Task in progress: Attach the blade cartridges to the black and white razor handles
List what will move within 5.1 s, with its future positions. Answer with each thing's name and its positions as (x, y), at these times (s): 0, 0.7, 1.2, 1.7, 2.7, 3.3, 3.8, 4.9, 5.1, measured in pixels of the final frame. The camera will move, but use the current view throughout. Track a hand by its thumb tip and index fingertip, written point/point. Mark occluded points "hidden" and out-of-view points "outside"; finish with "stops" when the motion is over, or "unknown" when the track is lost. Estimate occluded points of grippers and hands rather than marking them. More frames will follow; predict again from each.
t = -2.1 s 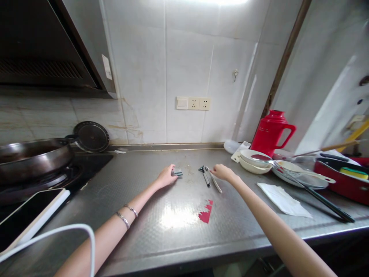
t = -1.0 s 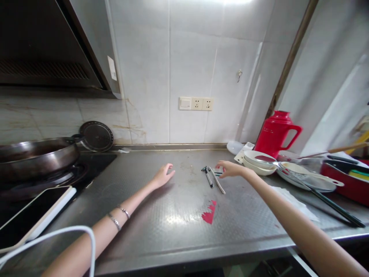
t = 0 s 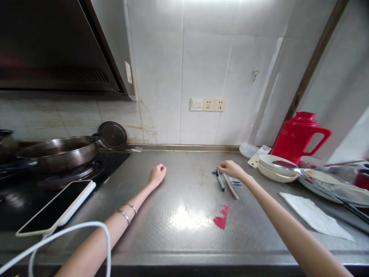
black and silver razor handle: (220, 181) (220, 181) (220, 181) (220, 181) (217, 177) (192, 168) (176, 172) (172, 172) (172, 172)
white toothbrush: (229, 185) (229, 185) (229, 185) (229, 185) (229, 185) (229, 185) (229, 185) (220, 180) (206, 178)
small dark green blade cartridge: (214, 172) (214, 172) (214, 172) (214, 171) (213, 170) (188, 161) (175, 163) (173, 166) (172, 166)
left hand: (164, 168)/(165, 171) (168, 175)/(167, 178) (167, 175)/(167, 178) (167, 175)/(167, 178) (168, 174)/(167, 178) (197, 168)/(191, 177) (177, 171)/(175, 174) (175, 172)/(171, 177) (174, 173)/(171, 177)
right hand: (218, 168)/(222, 173) (193, 177)/(195, 182) (193, 177)/(195, 182) (199, 170)/(203, 178) (219, 183)/(224, 187) (194, 176)/(196, 179) (199, 181)/(205, 189) (221, 183)/(225, 190) (207, 181)/(210, 187)

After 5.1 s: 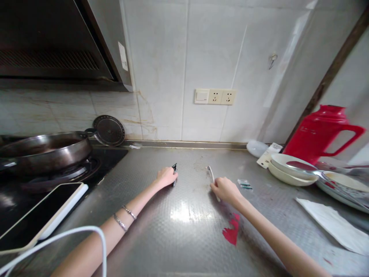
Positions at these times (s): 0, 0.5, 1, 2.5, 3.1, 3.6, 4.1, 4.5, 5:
clear pack of blade cartridges: (245, 184) (245, 184) (245, 184) (199, 175) (193, 176) stops
black and silver razor handle: (174, 175) (173, 175) (173, 175) (178, 175) (178, 175) (178, 175) (174, 172) (171, 169) (166, 163)
white toothbrush: (214, 183) (183, 181) stops
left hand: (176, 174)/(173, 178) (176, 174)/(173, 177) (178, 173)/(173, 177) (198, 184)/(195, 171) (192, 181)/(189, 173) (188, 177)/(186, 169) (178, 171)/(172, 173) (176, 169)/(173, 173) (170, 160)/(173, 164)
right hand: (214, 184)/(217, 191) (182, 181)/(185, 184) (190, 178)/(193, 181) (204, 180)/(198, 165) (207, 179)/(204, 168) (213, 173)/(210, 167) (219, 170)/(217, 168) stops

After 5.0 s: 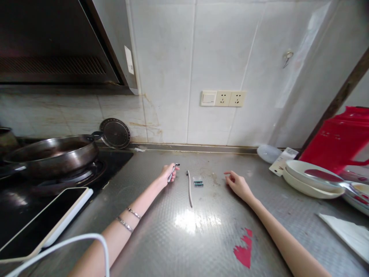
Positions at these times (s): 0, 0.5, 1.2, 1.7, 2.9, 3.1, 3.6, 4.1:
black and silver razor handle: (172, 174) (174, 177) (174, 178) (174, 174) (186, 155) (190, 158) (191, 161) (190, 163)
white toothbrush: (190, 189) (190, 189) (190, 189) (190, 189) (216, 147) (207, 154) stops
small dark green blade cartridge: (178, 165) (179, 167) (146, 154) stops
left hand: (175, 165)/(179, 169) (178, 167)/(178, 171) (179, 167)/(178, 172) (179, 164)/(182, 167) (190, 164)/(192, 163) (193, 165)/(195, 164) stops
right hand: (227, 178)/(224, 175) (227, 178)/(224, 175) (227, 178)/(224, 176) (214, 174)/(212, 175) (219, 150)/(214, 151) (212, 155)/(208, 154) stops

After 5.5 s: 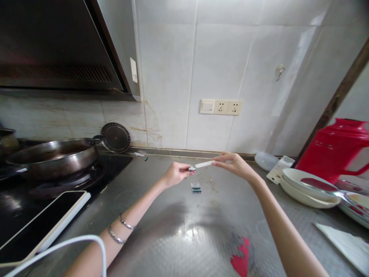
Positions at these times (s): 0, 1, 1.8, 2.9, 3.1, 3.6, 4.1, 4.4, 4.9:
black and silver razor handle: (188, 170) (189, 172) (185, 170) (187, 170) (186, 168) (188, 169) (186, 167) (187, 163) (185, 161)
white toothbrush: (212, 162) (202, 166) (204, 166) (211, 165) (208, 164) (214, 160) (212, 148) (210, 158) (197, 178)
left hand: (194, 175)/(196, 173) (194, 176)/(197, 173) (194, 175)/(196, 172) (193, 175)/(196, 173) (193, 173)/(195, 173) (194, 172)/(194, 172) (192, 166)/(192, 166) (188, 161)/(192, 163) (188, 162)/(189, 163)
right hand: (213, 164)/(209, 163) (208, 165)/(204, 164) (211, 165)/(207, 164) (213, 166)/(209, 165) (213, 165)/(209, 165) (218, 161)/(214, 163) (213, 155)/(209, 154) (208, 162)/(204, 151) (200, 183)/(198, 171)

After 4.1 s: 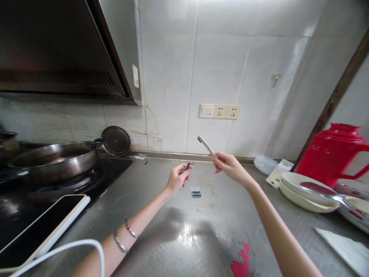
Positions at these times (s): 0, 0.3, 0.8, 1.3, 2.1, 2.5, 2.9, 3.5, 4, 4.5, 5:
black and silver razor handle: (186, 171) (187, 167) (185, 165) (187, 164) (185, 163) (185, 163) (187, 163) (182, 168) (181, 165) (184, 168) (185, 170)
white toothbrush: (212, 152) (209, 161) (197, 182) (204, 174) (201, 174) (200, 173) (195, 175) (197, 169) (214, 145) (199, 158) (199, 161)
left hand: (192, 169)/(192, 169) (188, 165)/(192, 167) (189, 166)/(189, 167) (190, 167)/(191, 167) (188, 165)/(188, 165) (189, 165)/(188, 165) (191, 166)/(189, 166) (187, 164)/(186, 162) (187, 163)/(189, 161) (188, 165)/(191, 167) (190, 166)/(190, 171)
right hand: (213, 159)/(208, 158) (208, 166)/(203, 155) (200, 186)/(198, 174) (200, 180)/(201, 169) (197, 177)/(201, 166) (194, 178)/(199, 167) (191, 177)/(197, 166) (196, 171)/(198, 159) (214, 146)/(206, 147) (199, 157)/(202, 168) (200, 159)/(203, 170)

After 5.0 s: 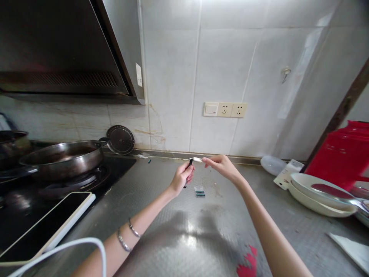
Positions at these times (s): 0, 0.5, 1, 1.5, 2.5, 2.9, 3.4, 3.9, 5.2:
white toothbrush: (203, 161) (204, 162) (204, 161) (214, 158) (212, 163) (199, 172) (197, 191) (195, 203) (208, 188)
left hand: (194, 166)/(194, 171) (194, 168)/(195, 174) (194, 168)/(194, 175) (196, 169)/(192, 177) (191, 163)/(184, 176) (192, 163)/(189, 175) (197, 166)/(192, 178) stops
right hand: (205, 159)/(208, 170) (204, 161)/(208, 170) (206, 160)/(210, 169) (214, 157)/(219, 167) (213, 161)/(224, 170) (198, 164)/(196, 175) (195, 179)/(195, 194) (196, 186)/(196, 202) (209, 184)/(202, 191)

